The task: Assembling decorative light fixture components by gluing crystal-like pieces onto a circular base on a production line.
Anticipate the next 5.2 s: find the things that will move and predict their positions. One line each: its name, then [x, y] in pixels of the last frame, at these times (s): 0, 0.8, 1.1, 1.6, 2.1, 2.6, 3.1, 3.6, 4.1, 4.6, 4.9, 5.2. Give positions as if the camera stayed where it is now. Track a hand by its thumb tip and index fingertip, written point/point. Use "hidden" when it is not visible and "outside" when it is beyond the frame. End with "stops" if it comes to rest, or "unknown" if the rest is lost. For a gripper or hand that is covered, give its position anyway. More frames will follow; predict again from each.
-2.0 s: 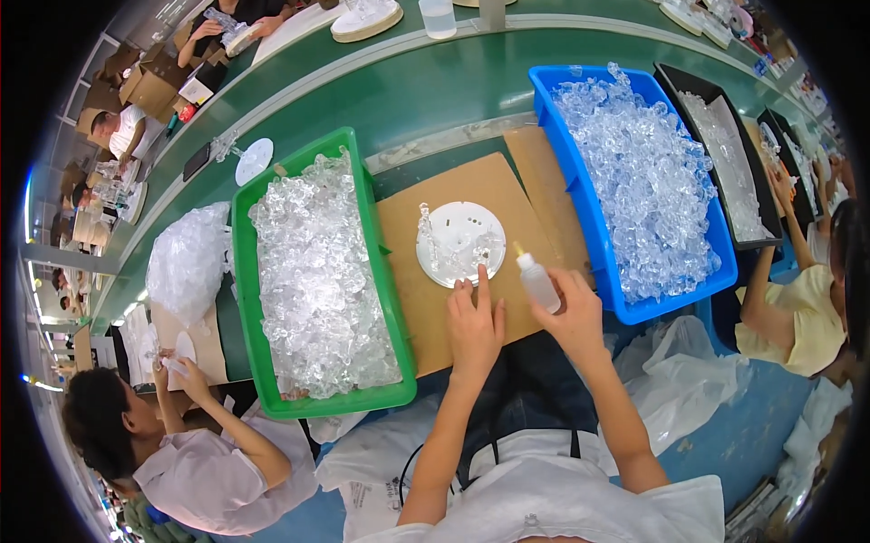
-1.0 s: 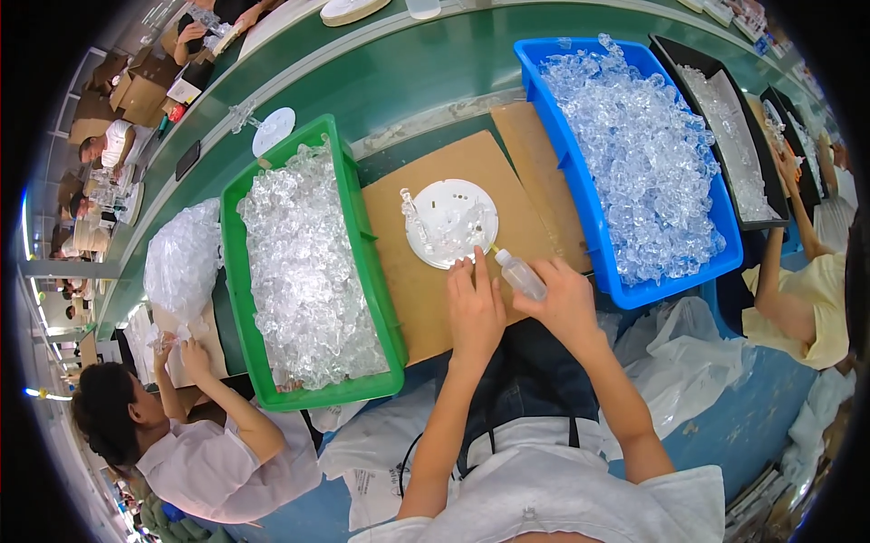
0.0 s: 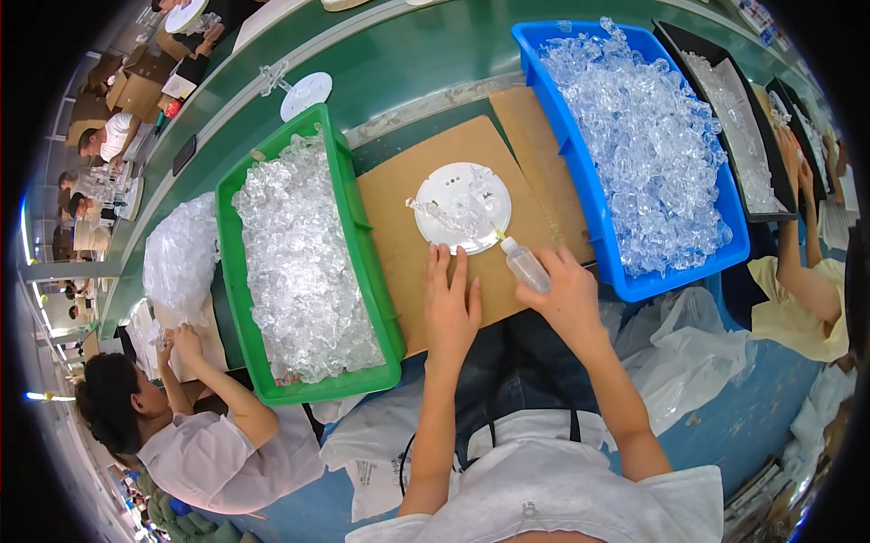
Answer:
small glue bottle with yellow nozzle: [525, 265] [517, 281] [506, 277] [527, 277] [530, 273] [532, 267] [543, 167] stops
white round base with crystal cross: [462, 208] [460, 210] [461, 210] [460, 210] [460, 208] [458, 210] [469, 206] [408, 52] [470, 26] stops
white round base with crystal cross: [306, 96] [306, 96] [306, 96] [306, 96] [306, 96] [306, 96] [306, 96] [306, 96] outside [399, 135] [418, 227] [418, 227]
left hand: [475, 281]/[461, 249] [476, 281]/[467, 250] [479, 282]/[469, 251] [478, 281]/[469, 252] [478, 281]/[470, 251] [478, 280]/[468, 250] [462, 205]/[418, 192] [375, 55]/[366, 45] outside [371, 111]/[365, 103] [349, 204]/[343, 190] [307, 209]/[306, 202]
right hand: [526, 282]/[535, 258] [521, 296]/[528, 273] [513, 294]/[521, 269] [531, 293]/[538, 270] [535, 289]/[542, 264] [539, 284]/[546, 259] [525, 185]/[551, 162] [560, 327]/[577, 295] [639, 339]/[649, 326] [623, 330]/[632, 315] [621, 334]/[628, 317] [603, 338]/[608, 320]

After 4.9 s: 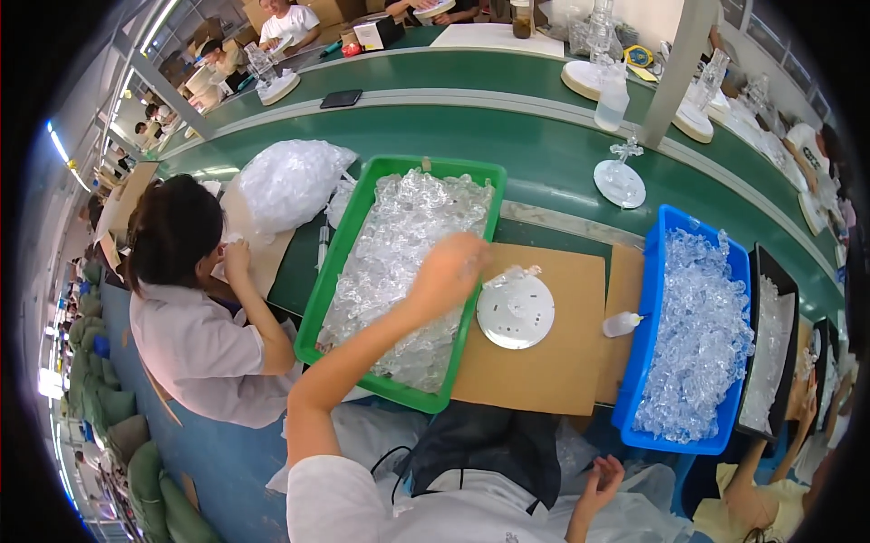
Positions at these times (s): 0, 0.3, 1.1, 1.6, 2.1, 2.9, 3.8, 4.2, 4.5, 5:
white round base with crystal cross: [515, 311] [515, 311] [515, 311] [540, 321] [540, 321] [534, 319] [529, 321] [531, 322] [519, 320] [522, 324]
clear crystal figurine piece: hidden hidden [562, 342] [572, 351] [566, 333] [584, 326] [607, 327] [605, 329] [602, 329] [583, 328]
left hand: [477, 258]/[480, 245] [430, 231]/[433, 225] [533, 376]/[523, 350] [535, 387]/[534, 352] [535, 387]/[539, 354] [539, 385]/[540, 357] [529, 353]/[532, 324] [527, 357]/[537, 324] [513, 352]/[530, 319] [519, 360]/[538, 327]
right hand: [596, 467]/[608, 457] [584, 462]/[595, 451] [547, 348]/[554, 338] [554, 350]/[557, 346] [533, 338]/[549, 345] [539, 336]/[555, 335] [562, 328]/[577, 327] [556, 326]/[571, 324] [555, 327]/[567, 329] [537, 329]/[554, 325]

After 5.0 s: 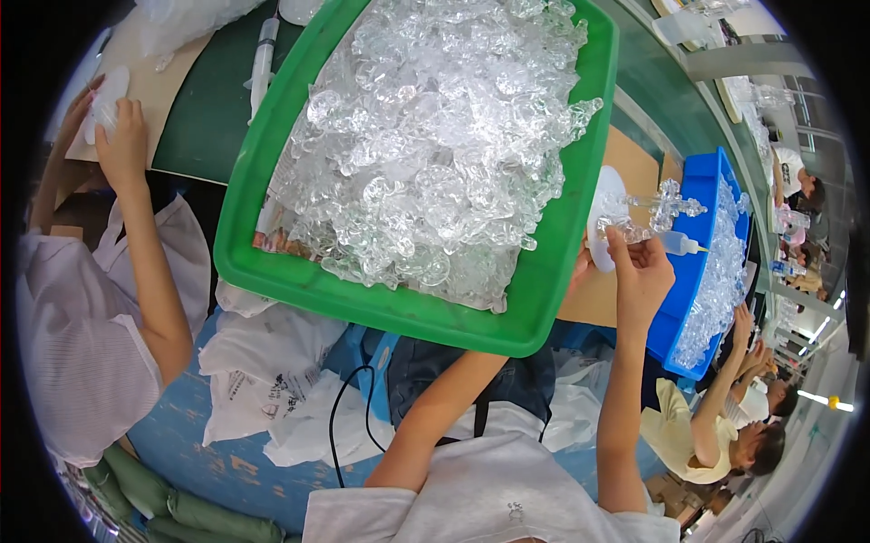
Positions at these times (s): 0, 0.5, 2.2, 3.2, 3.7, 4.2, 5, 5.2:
small glue bottle with yellow nozzle: [677, 243] [677, 243] [677, 243] [671, 251] [626, 282] [621, 286] [636, 284] [636, 277]
white round base with crystal cross: [606, 219] [601, 209] [602, 209] [603, 207] [606, 204] [608, 200] [627, 204] [628, 201]
clear crystal figurine piece: [624, 231] [594, 212] [654, 210] stops
left hand: [593, 264]/[602, 222] [567, 304]/[552, 250] [559, 289]/[584, 259] [568, 271]/[591, 237] unknown
right hand: [617, 230]/[626, 227] [575, 220]/[593, 226] [607, 238]/[616, 238] [649, 252]/[667, 246] [605, 282]/[622, 268] [599, 287]/[616, 270] [615, 283]/[626, 268] [616, 277]/[627, 264]

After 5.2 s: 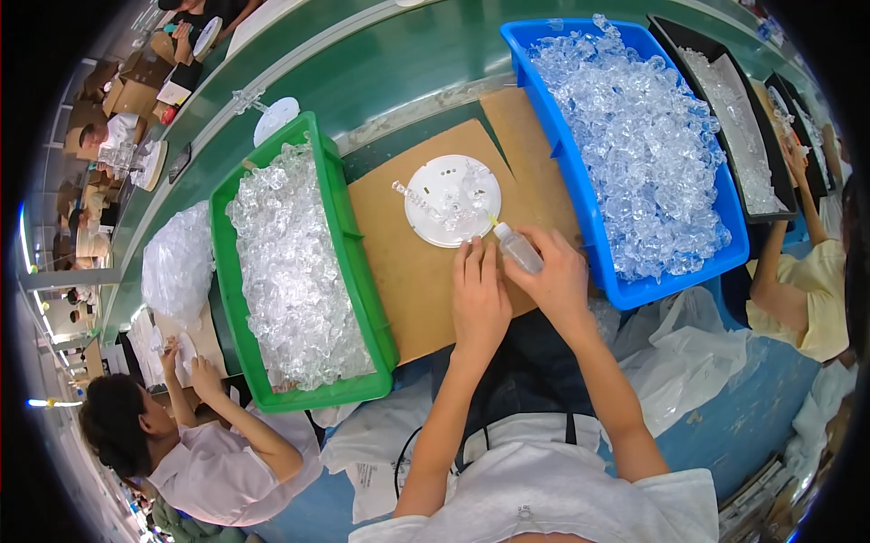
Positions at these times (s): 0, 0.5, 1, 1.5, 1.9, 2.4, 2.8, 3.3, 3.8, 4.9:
small glue bottle with yellow nozzle: [518, 248] [518, 258] [513, 269] [509, 270] [514, 269] [497, 264] [518, 266] [514, 241] [532, 183] [543, 198]
white round base with crystal cross: [453, 200] [453, 201] [452, 201] [452, 199] [452, 200] [454, 199] [455, 201] [448, 198] [436, 172] hidden
white round base with crystal cross: [276, 121] [276, 121] [276, 121] [276, 121] [276, 121] [276, 121] [276, 121] [276, 121] [276, 121] outside
left hand: [495, 276]/[490, 243] [453, 272]/[445, 239] [471, 270]/[456, 235] [472, 270]/[454, 235] [486, 278]/[463, 244] [481, 278]/[464, 244] [483, 278]/[465, 245] [472, 270]/[454, 242] [409, 156]/[388, 145] outside
right hand: [512, 259]/[521, 235] [513, 266]/[521, 241] [510, 278]/[517, 254] [507, 282]/[514, 256] [510, 277]/[519, 252] [493, 275]/[502, 247] [510, 276]/[520, 251] [510, 250]/[519, 225] [520, 195]/[543, 173] [525, 209]/[551, 185]

